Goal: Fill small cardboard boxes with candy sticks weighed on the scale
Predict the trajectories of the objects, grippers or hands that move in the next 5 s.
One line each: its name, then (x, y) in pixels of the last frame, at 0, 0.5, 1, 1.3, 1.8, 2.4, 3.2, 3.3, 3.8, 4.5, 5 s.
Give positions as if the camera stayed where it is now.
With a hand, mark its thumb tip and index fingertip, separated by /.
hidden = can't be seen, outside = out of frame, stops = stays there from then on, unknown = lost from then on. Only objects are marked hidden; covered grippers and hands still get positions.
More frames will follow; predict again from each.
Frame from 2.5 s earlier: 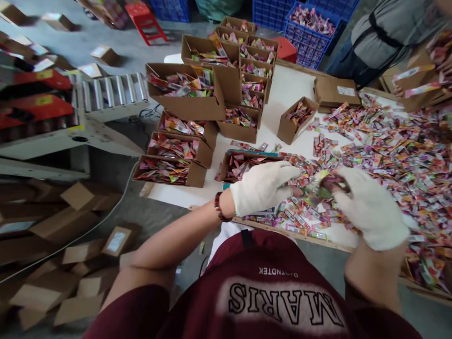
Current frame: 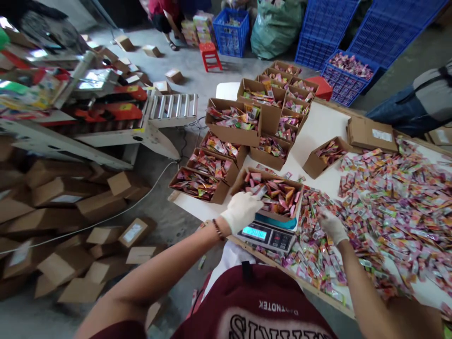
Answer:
small cardboard box of candy sticks: (268, 196) (210, 138) (211, 134) (209, 140) (212, 139) (213, 145) (209, 145) stops
small cardboard box of candy sticks: (326, 156) (326, 157) (332, 158) (302, 178) (276, 191) (276, 191) (277, 197) (278, 198) (280, 203) stops
handful of candy sticks: hidden hidden hidden hidden hidden (321, 240) (284, 200) (274, 195) hidden hidden hidden
handful of candy sticks: hidden hidden hidden hidden hidden hidden hidden hidden hidden (337, 245) (291, 192)
left hand: (254, 210)/(258, 212) (202, 148)/(207, 149) (217, 146)/(218, 132) (217, 155)/(219, 139) (218, 145)/(217, 143) (213, 165)/(214, 146) (265, 180)/(271, 171) (258, 187)/(264, 178) (244, 190)/(243, 181) (243, 206)/(244, 203) (240, 210)/(242, 201)
right hand: (316, 211)/(314, 212) (311, 159)/(322, 162) (328, 171)/(331, 170) (315, 207)/(309, 209) (318, 222)/(307, 209) (312, 240)/(317, 236) (295, 211)/(295, 209) (282, 213)/(280, 207) (322, 211)/(320, 203) (330, 238)/(330, 236) (300, 199)/(296, 199)

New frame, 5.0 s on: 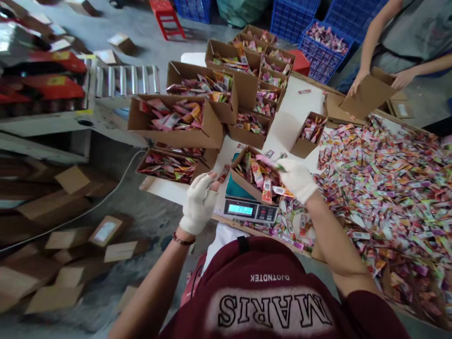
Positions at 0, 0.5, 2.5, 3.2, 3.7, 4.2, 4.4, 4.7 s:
small cardboard box of candy sticks: (258, 176) (258, 176) (263, 178) (145, 159) (146, 151) (144, 149) (147, 152) (147, 152)
small cardboard box of candy sticks: (332, 252) (332, 252) (332, 252) (331, 244) (262, 183) (248, 176) (244, 173) (254, 177)
left hand: (217, 184)/(219, 177) (231, 179)/(236, 175) (259, 186)/(262, 177) (136, 182)/(146, 184) (137, 162)/(145, 159) (145, 170)/(143, 149) (158, 176)/(134, 136) (181, 188)/(148, 145)
right hand: (279, 170)/(275, 171) (309, 207)/(315, 187) unknown

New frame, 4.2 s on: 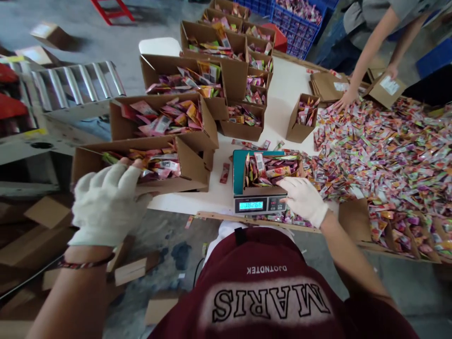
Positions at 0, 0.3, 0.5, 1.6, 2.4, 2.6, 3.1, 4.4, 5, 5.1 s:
small cardboard box of candy sticks: (272, 173) (275, 173) (275, 173) (279, 182) (286, 185) (286, 185) (267, 174) (295, 128) (276, 108) (276, 108)
handful of candy sticks: hidden hidden hidden (272, 180) (359, 177) hidden hidden hidden hidden hidden
left hand: (153, 188)/(141, 164) (171, 191)/(134, 153) (201, 199)/(164, 162) (261, 176)/(262, 168) (334, 165)/(343, 164) (324, 165)/(329, 158) (254, 174)/(253, 168) (251, 163)/(249, 162) unknown
right hand: (282, 197)/(277, 185) (282, 182)/(285, 168) (256, 181)/(267, 170) (279, 189)/(271, 178) (375, 170)/(373, 151) (337, 167)/(329, 155) (276, 168)/(271, 166) (294, 146)/(298, 141) (282, 118)/(286, 106) (288, 119)/(296, 110)

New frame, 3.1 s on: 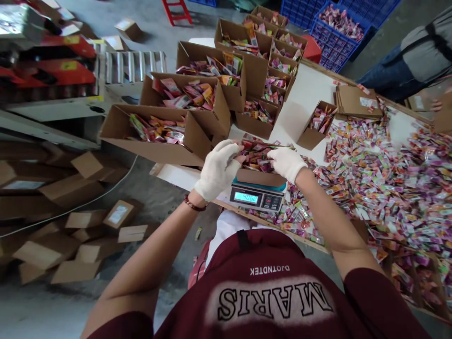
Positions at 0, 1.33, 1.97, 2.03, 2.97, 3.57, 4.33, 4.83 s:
small cardboard box of candy sticks: (258, 162) (303, 129) (291, 110) (291, 110) (290, 104) (294, 107) stops
small cardboard box of candy sticks: (317, 124) (317, 124) (318, 118) (318, 120) (313, 119) (270, 160) (277, 161) (280, 160)
right hand: (273, 163)/(270, 161) (297, 146)/(303, 142) (294, 120)/(302, 109) (301, 123)/(311, 115) (304, 128)/(306, 129) (286, 174)/(282, 178) unknown

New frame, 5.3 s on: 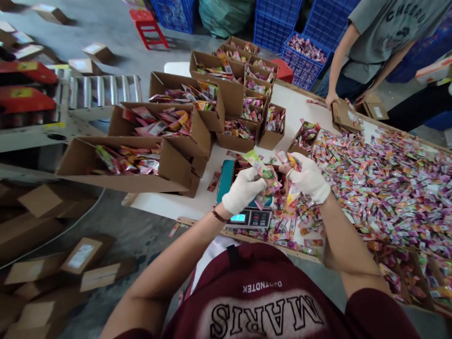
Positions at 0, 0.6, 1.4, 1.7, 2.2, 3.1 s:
small cardboard box of candy sticks: (258, 179) (263, 180) (262, 180) (262, 177) (282, 157) (266, 135)
handful of candy sticks: (272, 171) (268, 181) (268, 181) hidden hidden hidden
left hand: (273, 181)/(268, 183) (257, 181)/(262, 172) (247, 179)/(247, 178) (236, 176)/(236, 172) (233, 167)/(238, 167) (228, 175)/(231, 177)
right hand: (279, 167)/(282, 166) (318, 212)/(314, 209) (287, 184)/(282, 184) (284, 198)/(281, 187) (282, 171)/(284, 169) (244, 145)/(250, 142)

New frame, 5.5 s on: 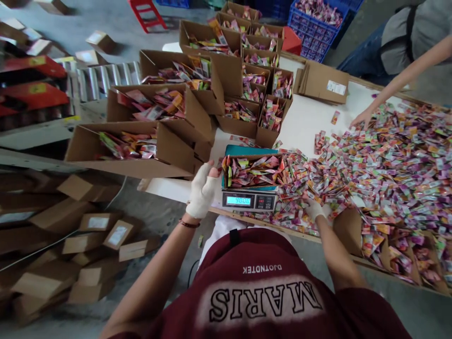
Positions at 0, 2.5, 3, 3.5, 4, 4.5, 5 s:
small cardboard box of candy sticks: (254, 170) hidden (259, 67) stops
small cardboard box of candy sticks: (358, 234) hidden hidden hidden (252, 168) (257, 166) (254, 169)
left hand: (217, 170)/(215, 162) (203, 176)/(208, 172) (235, 172)/(237, 171) (259, 182)/(259, 170) (233, 190)/(218, 159) (239, 192)/(229, 155) (234, 172)/(236, 169)

